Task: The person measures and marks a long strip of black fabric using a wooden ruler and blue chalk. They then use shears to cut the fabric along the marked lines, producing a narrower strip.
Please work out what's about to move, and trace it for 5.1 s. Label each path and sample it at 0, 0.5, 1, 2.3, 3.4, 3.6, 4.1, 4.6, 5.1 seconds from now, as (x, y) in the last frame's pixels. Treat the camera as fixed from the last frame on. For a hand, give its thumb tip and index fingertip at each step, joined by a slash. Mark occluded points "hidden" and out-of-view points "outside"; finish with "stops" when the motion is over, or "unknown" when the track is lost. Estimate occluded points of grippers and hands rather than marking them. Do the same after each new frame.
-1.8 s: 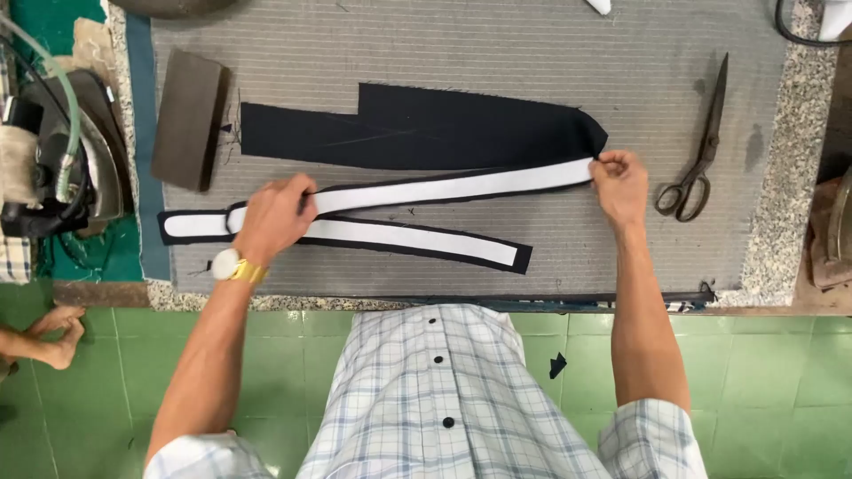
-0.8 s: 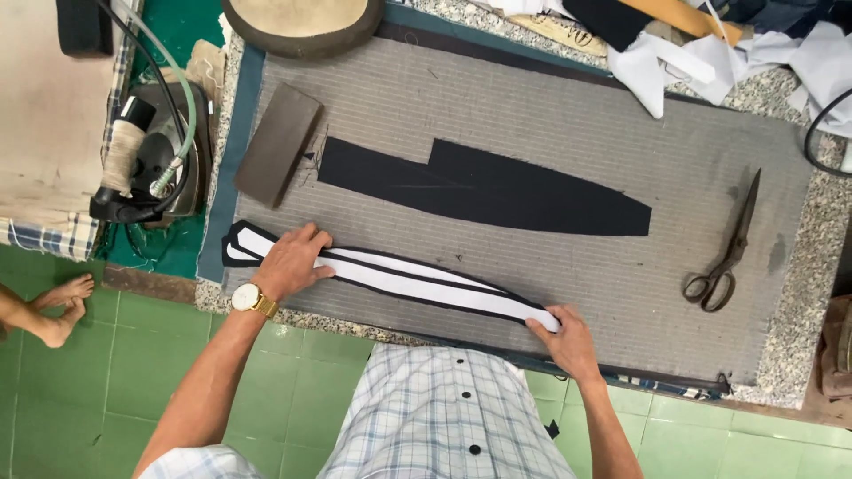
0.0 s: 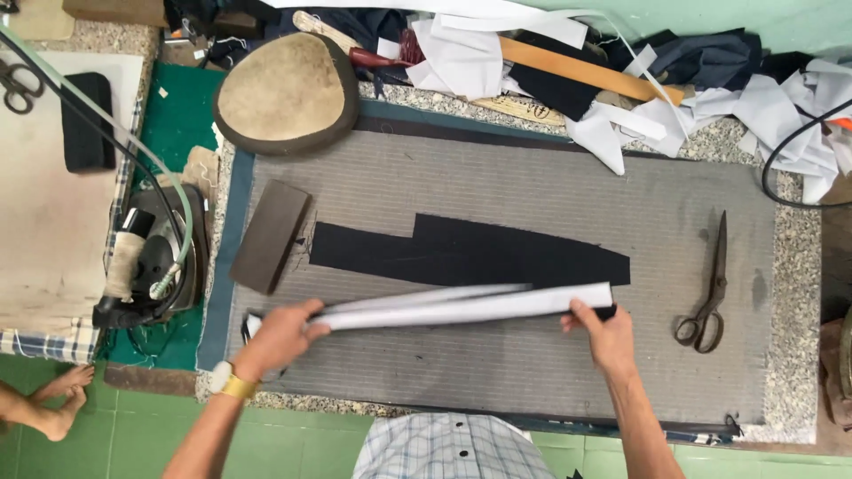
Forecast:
black fabric strip with white interfacing: (433, 313) (347, 131) stops
black fabric strip with white interfacing: (423, 298) (343, 116) stops
notched black fabric piece: (469, 254) (467, 252) (464, 252) (485, 293) stops
wooden ruler: (586, 72) (586, 72) (586, 72) (586, 72) (593, 78) (602, 62) (461, 123) (432, 190) (396, 183)
blue tailor's chalk: hidden hidden hidden hidden outside outside outside outside (569, 54)
crumpled white fabric scrap: (457, 57) (457, 57) (457, 57) (457, 57) (429, 17) (422, 37) stops
left hand: (330, 335)/(326, 314) (343, 210)/(327, 186) (336, 247)/(322, 242) (462, 206)/(457, 194) (445, 73)/(430, 70) (528, 86)/(519, 53) (432, 146)/(428, 148) (394, 247)/(399, 251) (385, 242)/(394, 254)
right hand: (573, 300)/(571, 314) (565, 228)/(582, 213) (600, 265)/(613, 263) (597, 158)/(602, 143) (634, 92)/(629, 94) (628, 92)/(625, 95) outside outside (573, 61)/(571, 43)

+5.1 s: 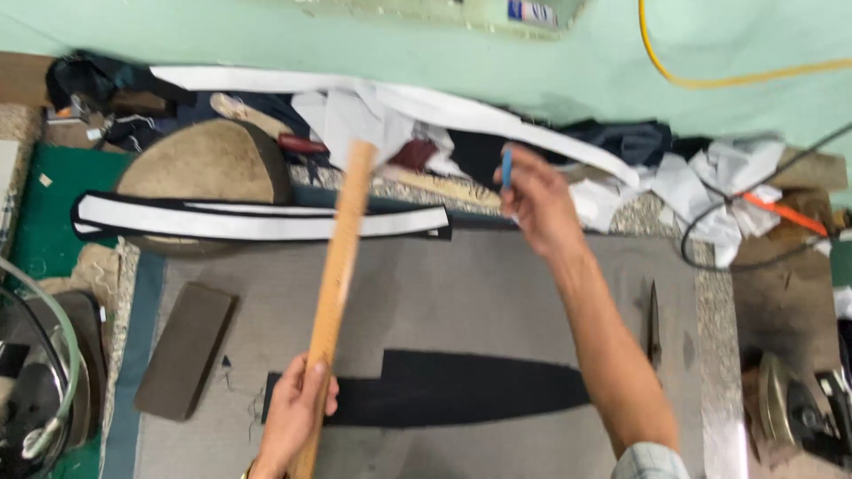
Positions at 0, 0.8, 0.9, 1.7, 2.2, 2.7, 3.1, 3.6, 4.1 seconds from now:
wooden ruler: (330, 306) outside outside outside outside (407, 474) (419, 450) (409, 468) (412, 448)
blue tailor's chalk: (506, 168) (538, 386) (549, 400) (581, 417) (580, 429) (594, 414) (594, 418) (583, 412) (574, 416)
left hand: (321, 360)/(333, 370) outside outside outside (410, 478)/(406, 473) (405, 461)/(397, 459) (420, 440)/(406, 438) (406, 457)/(396, 454) (410, 436)/(399, 431)
right hand: (510, 172)/(507, 151) (541, 393)/(524, 371) (551, 400)/(530, 384) (579, 418)/(574, 410) (581, 430)/(575, 419) (596, 413)/(590, 404) (604, 417)/(591, 404) (585, 415)/(586, 398) (578, 419)/(577, 402)

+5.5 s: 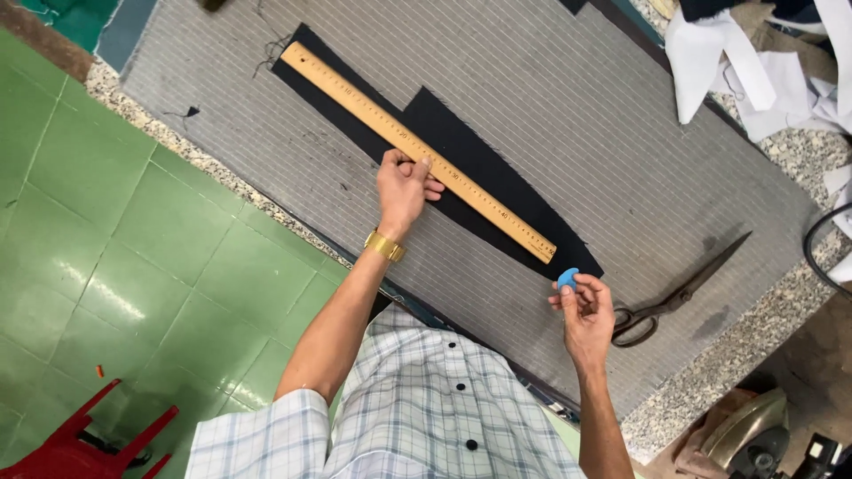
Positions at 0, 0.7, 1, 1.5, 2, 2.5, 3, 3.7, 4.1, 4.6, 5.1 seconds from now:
wooden ruler: (419, 153) (425, 145) (422, 145) (427, 151) (427, 150) (423, 147) (415, 139) (421, 143) (423, 145) (420, 144) (408, 135)
blue tailor's chalk: (567, 278) (566, 273) (586, 274) (577, 270) (573, 261) (445, 131) (411, 107) (516, 204) (638, 256) (437, 129) (403, 106)
right hand: (567, 289)/(579, 276) (565, 282)/(577, 270) (585, 284)/(598, 273) (577, 281)/(588, 269) (573, 271)/(585, 257) (448, 135)/(440, 122) (413, 114)/(408, 98) (523, 215)/(517, 209) (638, 265)/(650, 250) (440, 134)/(437, 118) (408, 114)/(403, 99)

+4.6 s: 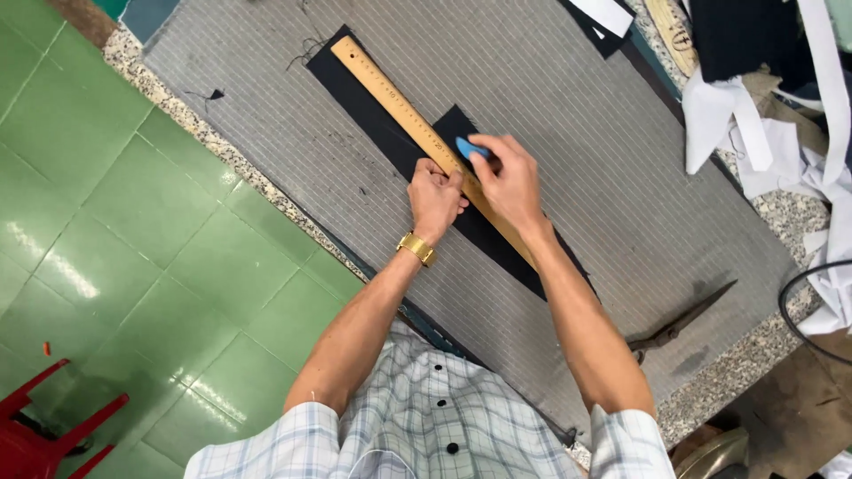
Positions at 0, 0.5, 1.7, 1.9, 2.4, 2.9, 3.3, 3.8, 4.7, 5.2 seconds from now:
wooden ruler: (446, 160) (435, 150) (412, 189) (385, 201) (287, 179) (310, 209) (266, 210) (228, 108) (394, 104) (394, 102)
blue tailor's chalk: (469, 149) (435, 121) (635, 324) (608, 317) (605, 294) (556, 273) (518, 247) (484, 215) (495, 183) (490, 176)
left hand: (456, 171)/(448, 173) (454, 169)/(447, 173) (425, 203)/(414, 199) (394, 211)/(384, 205) (302, 195)/(286, 177) (313, 222)/(310, 216) (274, 218)/(261, 192) (253, 124)/(246, 111) (381, 94)/(378, 102) (385, 92)/(383, 101)
right hand: (471, 154)/(470, 139) (439, 130)/(437, 115) (638, 335)/(649, 321) (612, 326)/(617, 313) (598, 298)/(610, 286) (547, 276)/(551, 266) (509, 253)/(511, 242) (475, 222)/(477, 209) (486, 186)/(488, 176) (483, 180)/(485, 170)

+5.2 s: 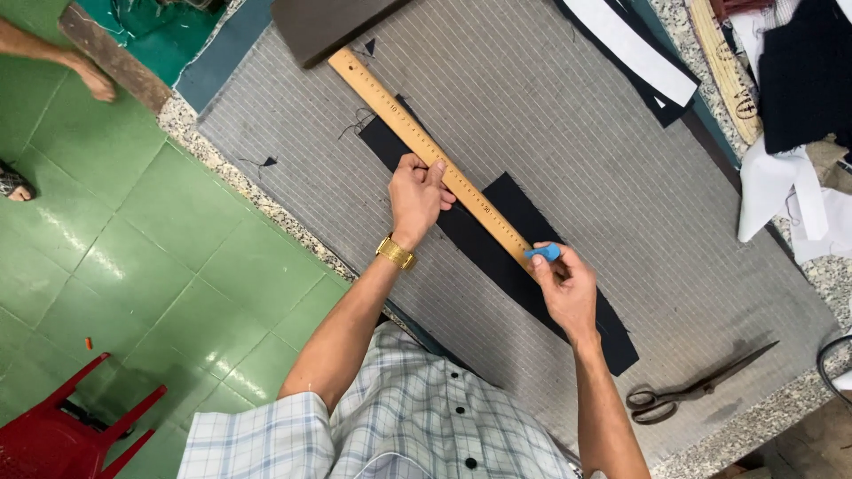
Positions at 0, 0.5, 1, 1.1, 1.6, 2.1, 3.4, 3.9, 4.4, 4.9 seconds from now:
wooden ruler: (446, 170) (446, 169) (443, 167) (442, 165) (442, 169) (432, 160) (378, 218) (270, 210) (277, 202) (281, 198)
blue tailor's chalk: (543, 253) (543, 252) (541, 251) (542, 250) (493, 181) (413, 94) (587, 271) (554, 265) (465, 201) (402, 131)
left hand: (438, 163)/(434, 167) (439, 163)/(434, 167) (436, 165)/(432, 168) (435, 165)/(432, 168) (439, 164)/(434, 168) (441, 160)/(434, 167) (371, 215)/(373, 210) (284, 211)/(261, 180) (304, 192)/(303, 166) (307, 191)/(305, 165)
right hand: (536, 257)/(537, 245) (535, 255)/(536, 243) (533, 255)/(533, 242) (533, 255)/(532, 242) (491, 183)/(487, 173) (412, 102)/(409, 81) (585, 279)/(596, 259) (547, 274)/(559, 254) (456, 209)/(461, 196) (399, 138)/(398, 117)

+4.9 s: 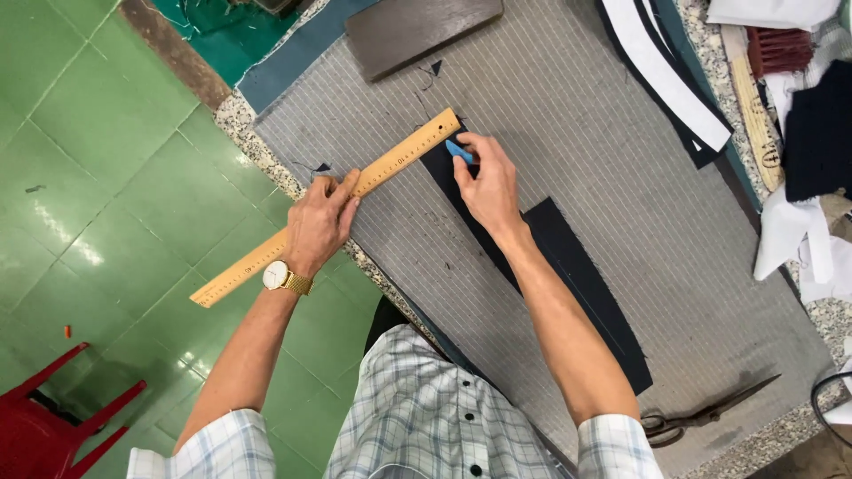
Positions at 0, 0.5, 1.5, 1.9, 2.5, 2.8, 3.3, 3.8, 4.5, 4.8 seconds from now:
wooden ruler: (330, 205) (329, 205) (339, 233) (401, 318) (433, 343) (452, 354) (461, 366) (428, 330) stops
blue tailor's chalk: (461, 152) (454, 149) (557, 262) (596, 337) (571, 375) (566, 385) (581, 399) (574, 393) (554, 291) (543, 273)
left hand: (356, 200)/(356, 174) (354, 198)/(356, 174) (365, 222)/(364, 195) (416, 311)/(418, 288) (454, 336)/(453, 312) (472, 349)/(474, 326) (480, 361)/(482, 337) (451, 322)/(452, 299) stops
right hand: (456, 157)/(459, 138) (454, 155)/(448, 143) (555, 269)/(557, 253) (594, 342)/(597, 329) (567, 380)/(568, 370) (561, 390)/(563, 380) (577, 404)/(578, 395) (570, 399)/(572, 389) (553, 296)/(554, 285) (543, 277)/(542, 269)

